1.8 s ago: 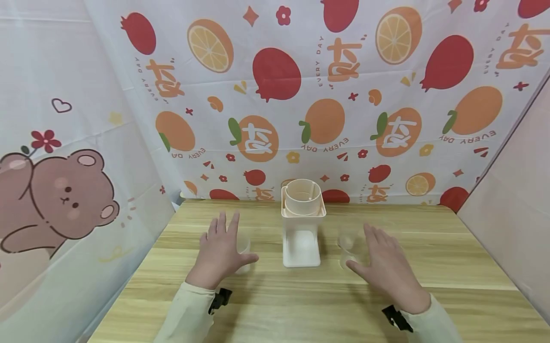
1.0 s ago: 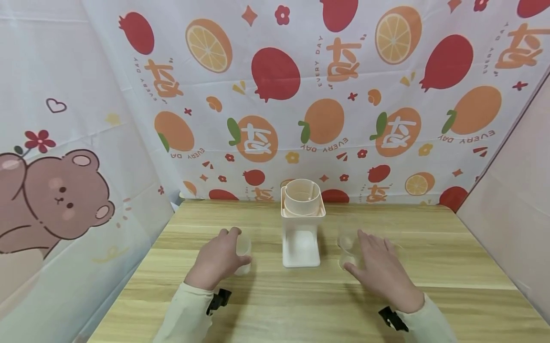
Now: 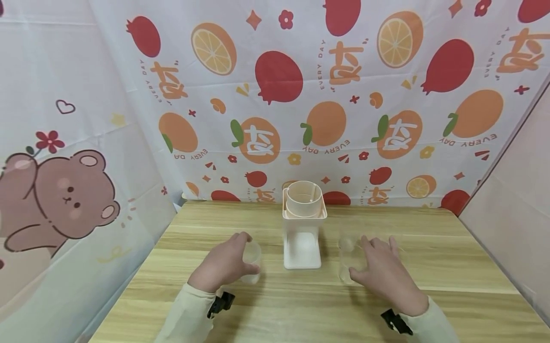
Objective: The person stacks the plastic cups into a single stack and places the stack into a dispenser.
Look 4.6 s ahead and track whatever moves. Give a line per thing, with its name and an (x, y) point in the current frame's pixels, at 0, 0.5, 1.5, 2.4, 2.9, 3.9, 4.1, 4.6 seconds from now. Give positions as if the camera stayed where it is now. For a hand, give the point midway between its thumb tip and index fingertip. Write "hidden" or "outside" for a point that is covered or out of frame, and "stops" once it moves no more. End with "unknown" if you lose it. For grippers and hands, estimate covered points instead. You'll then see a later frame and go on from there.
clear plastic cup: (251, 261) (257, 263) (279, 272) (289, 277) (288, 274) (295, 277) stops
clear plastic cup: (350, 266) (349, 268) (348, 274) (345, 276) (344, 277) (339, 274) stops
left hand: (240, 258) (250, 260) (272, 264) (281, 273) (278, 267) (285, 275) stops
right hand: (343, 255) (341, 263) (336, 269) (332, 271) (331, 273) (326, 268) stops

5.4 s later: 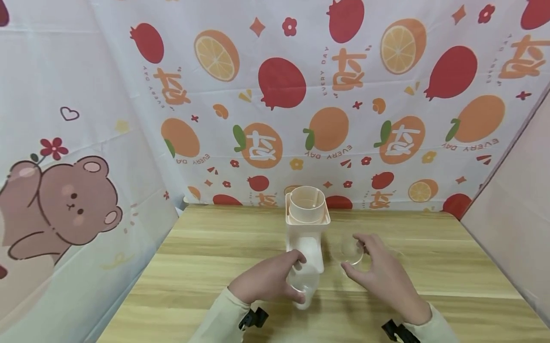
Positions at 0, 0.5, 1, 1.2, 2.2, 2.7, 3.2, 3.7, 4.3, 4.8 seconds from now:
clear plastic cup: (303, 285) (305, 285) (308, 288) (308, 288) (311, 292) (313, 293) stops
clear plastic cup: (350, 254) (349, 248) (334, 264) (328, 265) (319, 273) (318, 275) (317, 277) stops
left hand: (291, 283) (292, 283) (295, 285) (295, 285) (298, 289) (298, 290) (300, 280) (301, 286) stops
right hand: (333, 251) (337, 244) (328, 258) (323, 261) (314, 270) (311, 274) (310, 275) (325, 265) (335, 258) (335, 260)

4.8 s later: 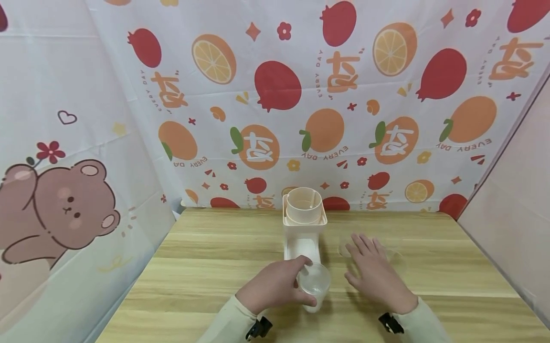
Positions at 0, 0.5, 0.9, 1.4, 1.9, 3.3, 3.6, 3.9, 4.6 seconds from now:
clear plastic cup: (314, 293) (313, 293) (311, 291) (308, 285) (308, 286) (305, 285) (304, 284) (304, 283) (307, 288)
clear plastic cup: (315, 280) (313, 280) (312, 279) (308, 273) (308, 273) (304, 273) (305, 272) (305, 271) (307, 276)
clear plastic cup: (348, 248) (349, 248) (351, 253) (349, 267) (353, 269) (348, 281) stops
left hand: (300, 286) (300, 285) (297, 284) (294, 278) (295, 278) (291, 277) (291, 273) (292, 274) (294, 277)
right hand: (332, 260) (333, 259) (328, 264) (328, 276) (332, 281) (328, 272) stops

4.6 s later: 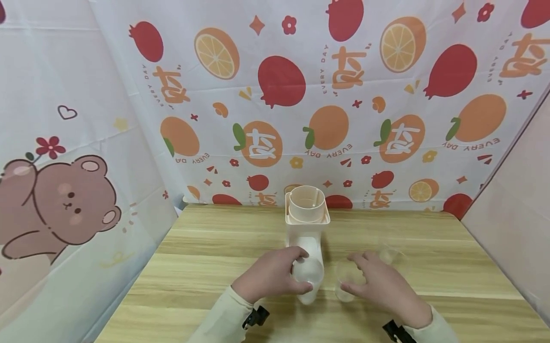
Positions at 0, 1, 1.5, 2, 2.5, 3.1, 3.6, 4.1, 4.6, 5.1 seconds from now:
clear plastic cup: (347, 280) (345, 255) (331, 258) (319, 268) (314, 274) stops
clear plastic cup: hidden hidden hidden (394, 276) (394, 276) hidden hidden (380, 270) (370, 274) (369, 275)
right hand: (330, 274) (329, 252) (320, 256) (312, 263) (310, 268) (348, 265) (353, 269) (344, 276) (339, 278) (353, 265)

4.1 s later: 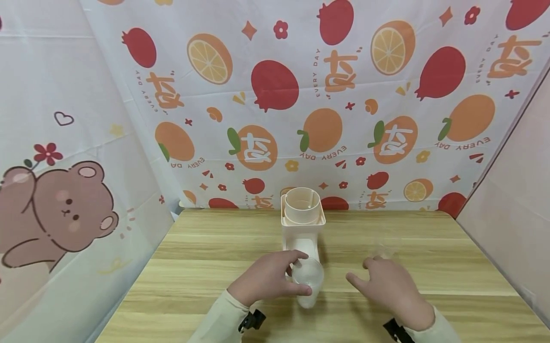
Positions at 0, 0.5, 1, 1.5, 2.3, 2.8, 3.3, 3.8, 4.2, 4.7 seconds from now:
clear plastic cup: (376, 270) (366, 274) (365, 275) (356, 284) (352, 284) (352, 284) (351, 286) (350, 286) (349, 281) (344, 258)
right hand: (341, 277) (336, 279) (350, 265) (335, 277) (331, 277) (331, 276) (332, 278) (330, 279) (331, 272) (328, 254)

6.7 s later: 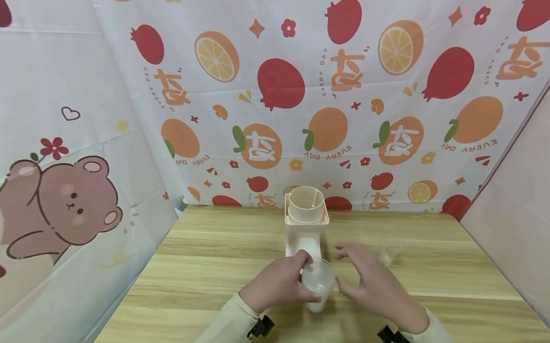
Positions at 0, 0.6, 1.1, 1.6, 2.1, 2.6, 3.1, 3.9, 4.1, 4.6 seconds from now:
clear plastic cup: (388, 252) (388, 252) (387, 252) (378, 259) (373, 268) (372, 268) (368, 270) (361, 281) stops
left hand: (301, 285) (308, 282) (307, 283) (305, 281) (303, 276) stops
right hand: (323, 269) (354, 265) (352, 269) (344, 281) (339, 287) (341, 284) (352, 255) (338, 270) (336, 273) (342, 275)

